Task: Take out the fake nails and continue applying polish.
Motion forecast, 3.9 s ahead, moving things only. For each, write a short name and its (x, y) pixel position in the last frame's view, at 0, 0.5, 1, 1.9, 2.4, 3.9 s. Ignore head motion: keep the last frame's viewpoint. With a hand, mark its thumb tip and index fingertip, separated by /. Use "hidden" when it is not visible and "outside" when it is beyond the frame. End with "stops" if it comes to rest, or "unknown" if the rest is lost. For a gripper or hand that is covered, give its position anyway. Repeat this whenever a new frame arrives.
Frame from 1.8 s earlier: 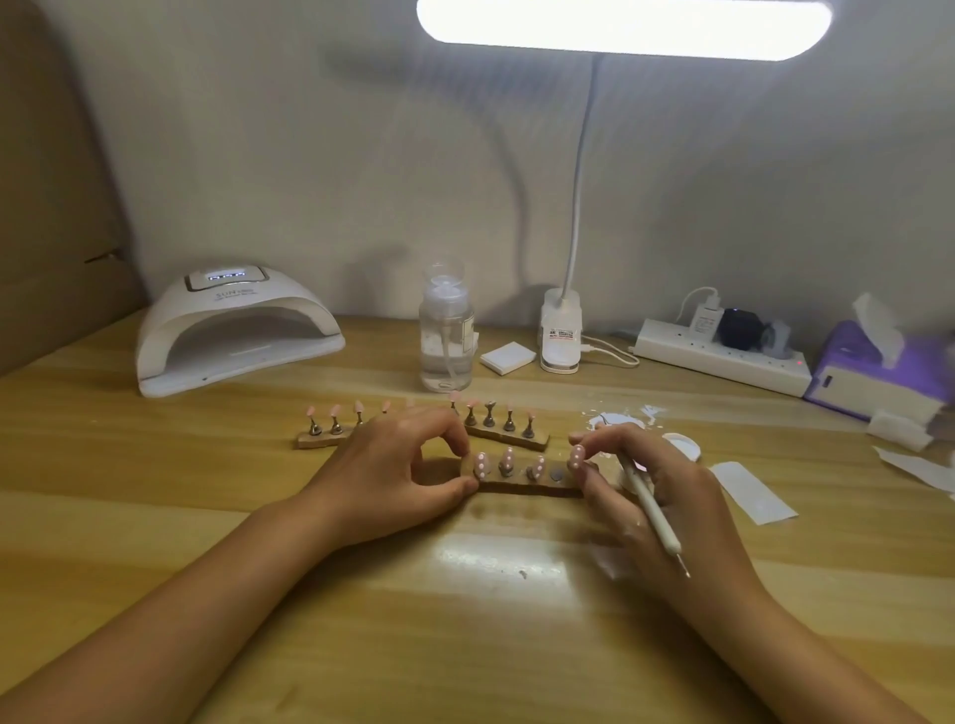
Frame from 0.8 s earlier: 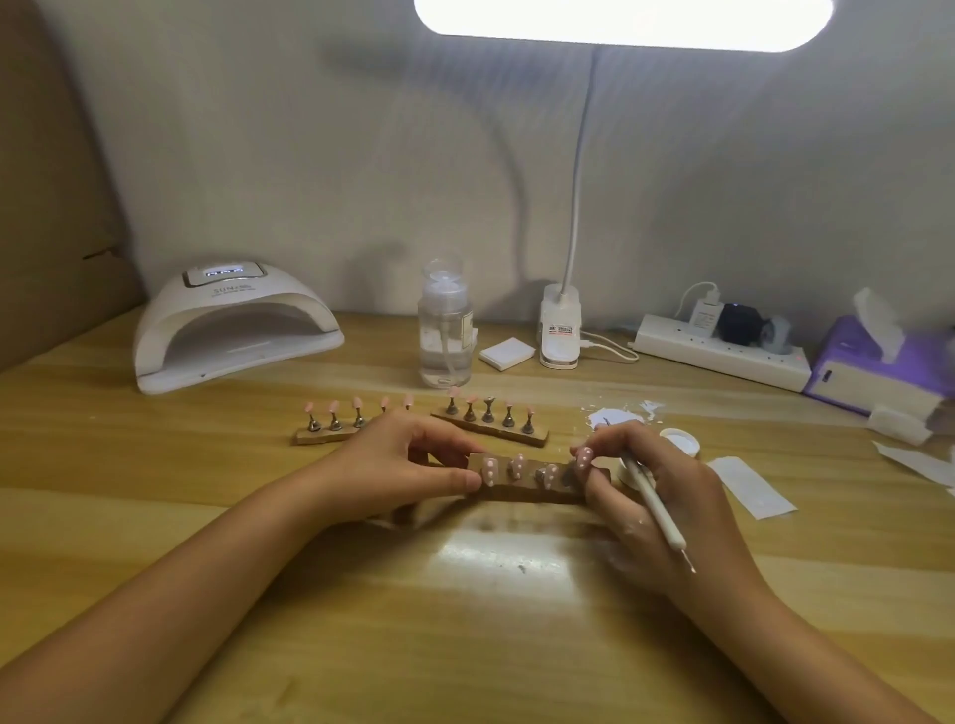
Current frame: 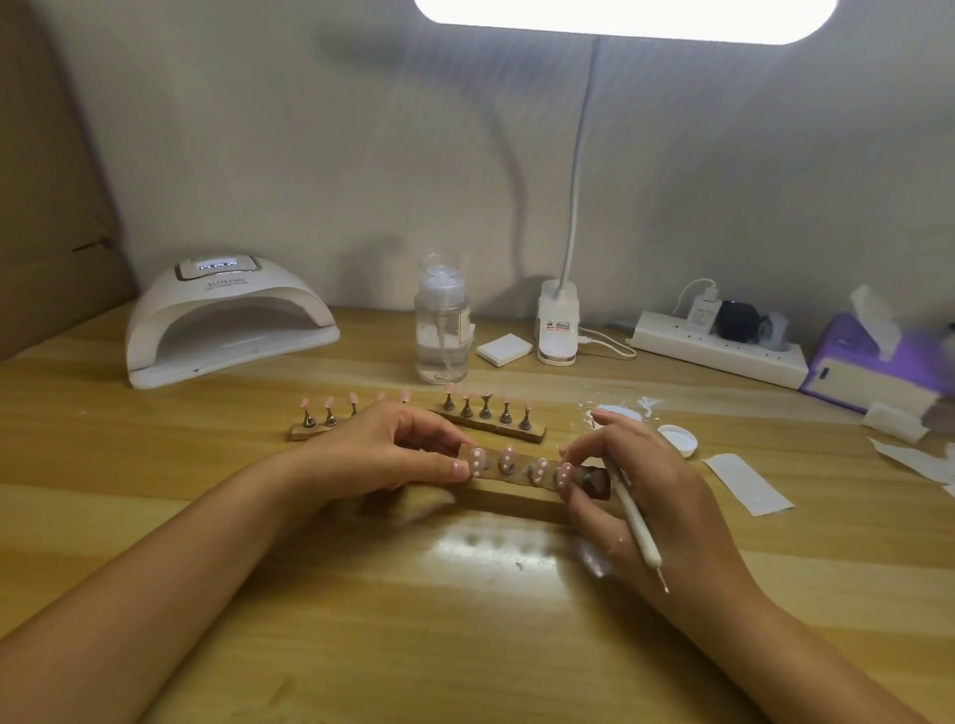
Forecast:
white dotting tool: (636, 522) (635, 526) (641, 522) (628, 547) (640, 532) (704, 425)
wooden stand with dotted fake nails: (531, 475) (531, 472) (523, 458) (506, 461) (501, 450) (485, 449)
pink fake nail on metal peg: (564, 476) (565, 473) (556, 462) (531, 451) (523, 432) (527, 425)
small pink fake nail on metal peg: (592, 481) (591, 474) (586, 463) (580, 481) (583, 473) (621, 490)
left hand: (469, 469)/(483, 455) (470, 469)/(484, 457) (463, 451)/(476, 444) (452, 452)/(463, 425) (486, 434)/(468, 407) (614, 501)/(626, 498)
right hand: (564, 492)/(567, 479) (573, 489)/(566, 477) (580, 487)/(583, 480) (592, 502)/(597, 499) (570, 491)/(611, 460) (667, 403)/(682, 429)

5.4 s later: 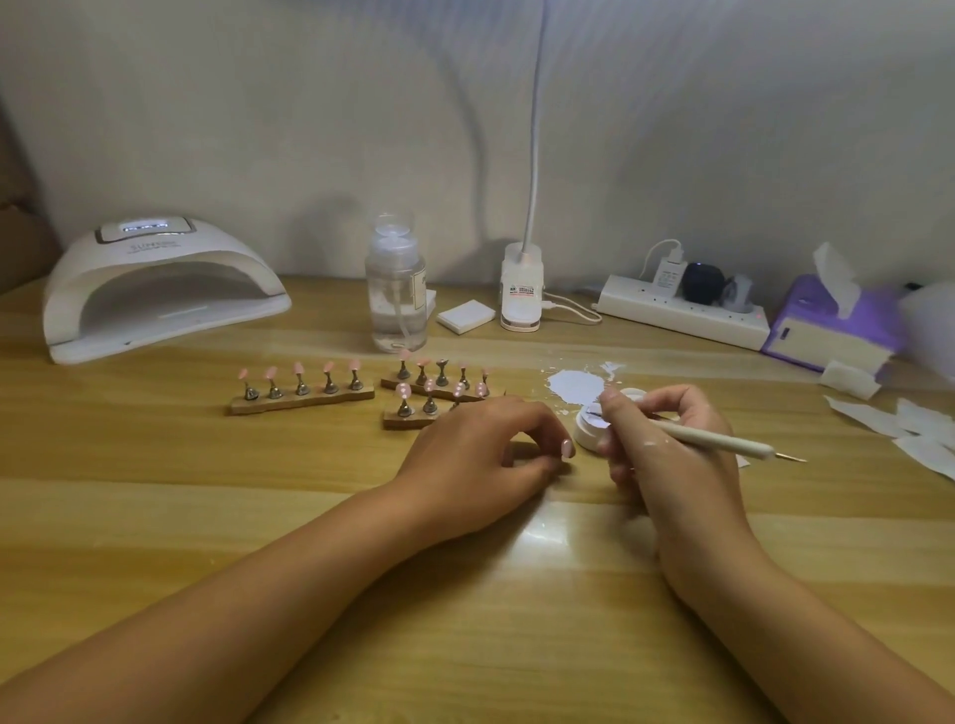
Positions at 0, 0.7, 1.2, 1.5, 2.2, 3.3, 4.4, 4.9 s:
white dotting tool: (701, 437) (686, 439) (681, 440) (682, 440) (683, 440) (684, 393) (713, 389) (681, 437)
right hand: (606, 389)/(635, 406) (589, 424)/(614, 445) (587, 427)/(608, 446) (586, 426)/(611, 446) (588, 425)/(611, 446) (625, 371)/(631, 403) (654, 349)/(649, 374) (589, 418)/(624, 445)

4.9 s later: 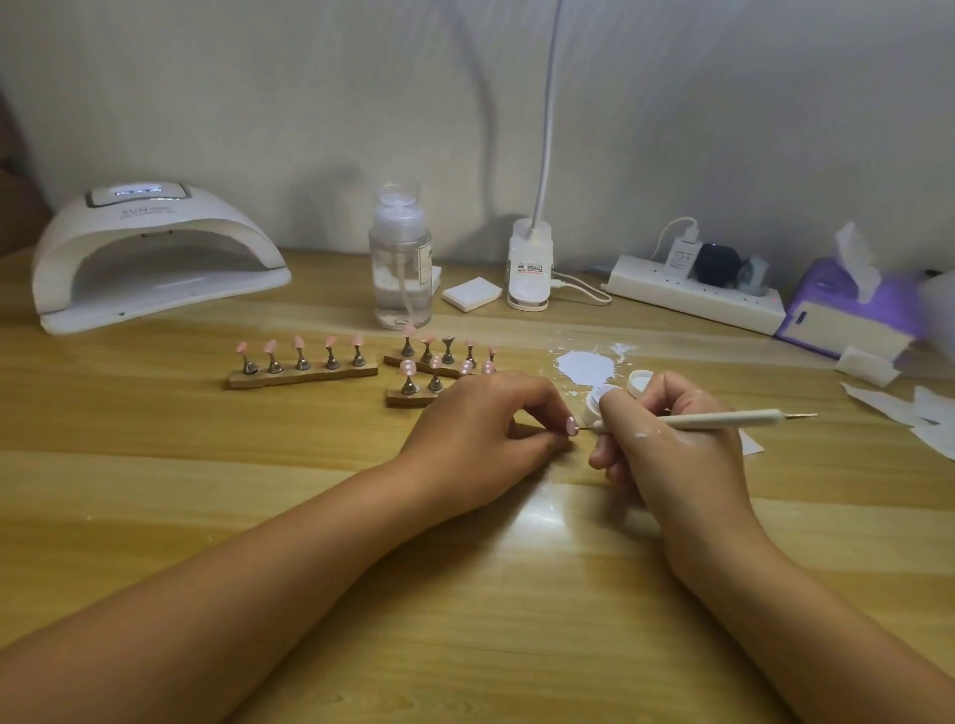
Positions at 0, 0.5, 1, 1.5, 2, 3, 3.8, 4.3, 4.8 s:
white dotting tool: (698, 419) (692, 422) (692, 420) (693, 420) (692, 421) (696, 383) (687, 426) stops
right hand: (601, 399)/(639, 427) (597, 401)/(629, 423) (596, 400)/(632, 426) (597, 400)/(631, 423) (597, 400)/(627, 423) (642, 347)/(623, 392) (594, 409)/(628, 425) stops

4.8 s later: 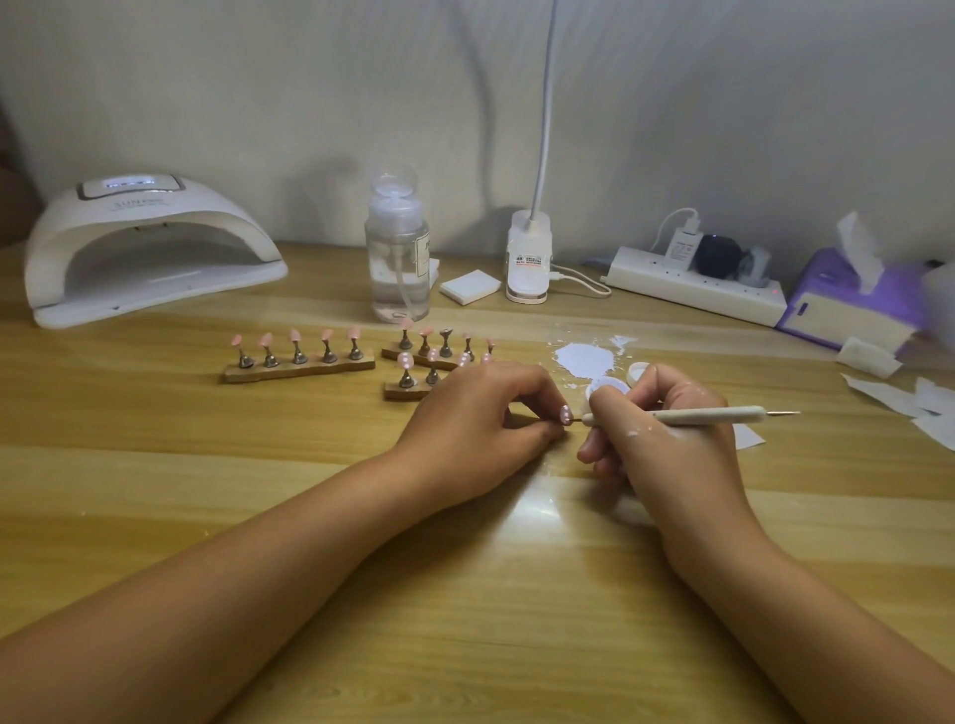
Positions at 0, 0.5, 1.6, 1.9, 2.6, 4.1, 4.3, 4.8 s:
white dotting tool: (685, 417) (740, 415) (659, 430) (671, 418) (628, 438) (662, 429) (663, 376) (446, 279)
wooden stand with dotted fake nails: (434, 388) (434, 388) (434, 388) (434, 388) (481, 415) (514, 436) (510, 439) (483, 447)
pink fake nail on metal peg: (486, 358) hidden hidden hidden (507, 402) (542, 423) (538, 425) (518, 432)
small pink fake nail on metal peg: (566, 415) (567, 405) (562, 371) (584, 369) (563, 397) (571, 434) (566, 434) (552, 442)
left hand: (557, 428)/(567, 423) (560, 418)/(572, 414) (541, 378)/(545, 337) (501, 368)/(483, 333) (434, 415)/(443, 377) (461, 422)/(472, 386) (462, 429)/(470, 393) (468, 314)/(476, 349)
right hand: (591, 399)/(624, 418) (659, 326)/(661, 361) (564, 392)/(569, 379) (578, 380)/(589, 378) (560, 419)/(562, 415) (578, 450)/(627, 382) (618, 389)/(636, 336) (477, 283)/(442, 239)

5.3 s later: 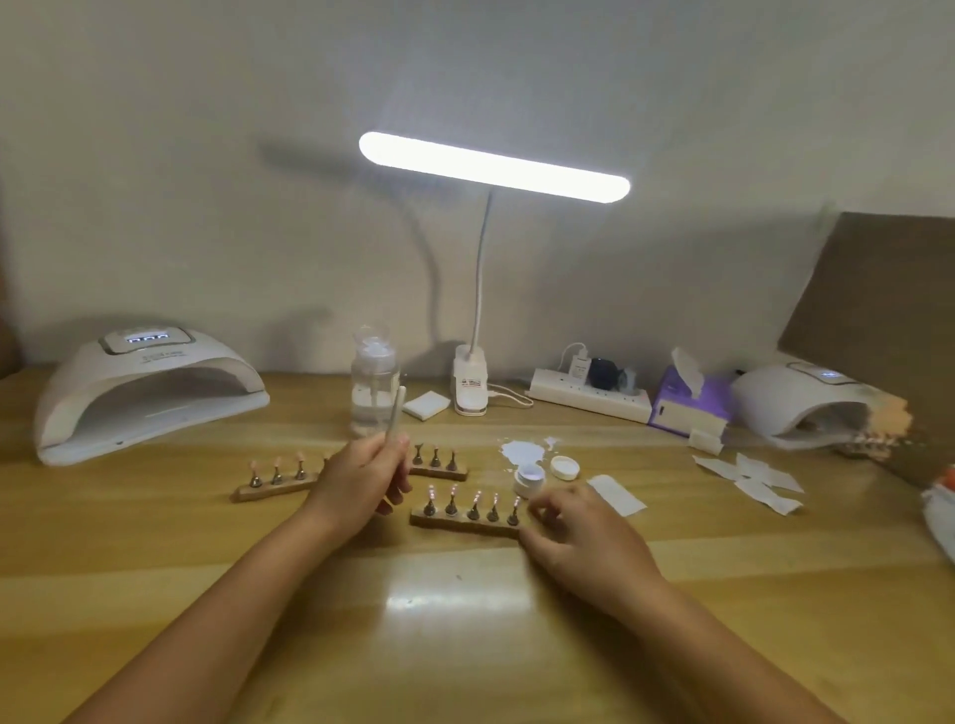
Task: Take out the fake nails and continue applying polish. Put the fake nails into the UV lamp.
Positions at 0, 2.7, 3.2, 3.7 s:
white dotting tool: (395, 413) (727, 426) stops
wooden stand with dotted fake nails: (470, 522) hidden (837, 425) (833, 431)
left hand: (400, 434)/(405, 476) (737, 435)/(728, 474) stops
right hand: (517, 520)/(522, 495) (824, 372)/(815, 368) (843, 421)/(859, 418) (829, 434)/(835, 432)

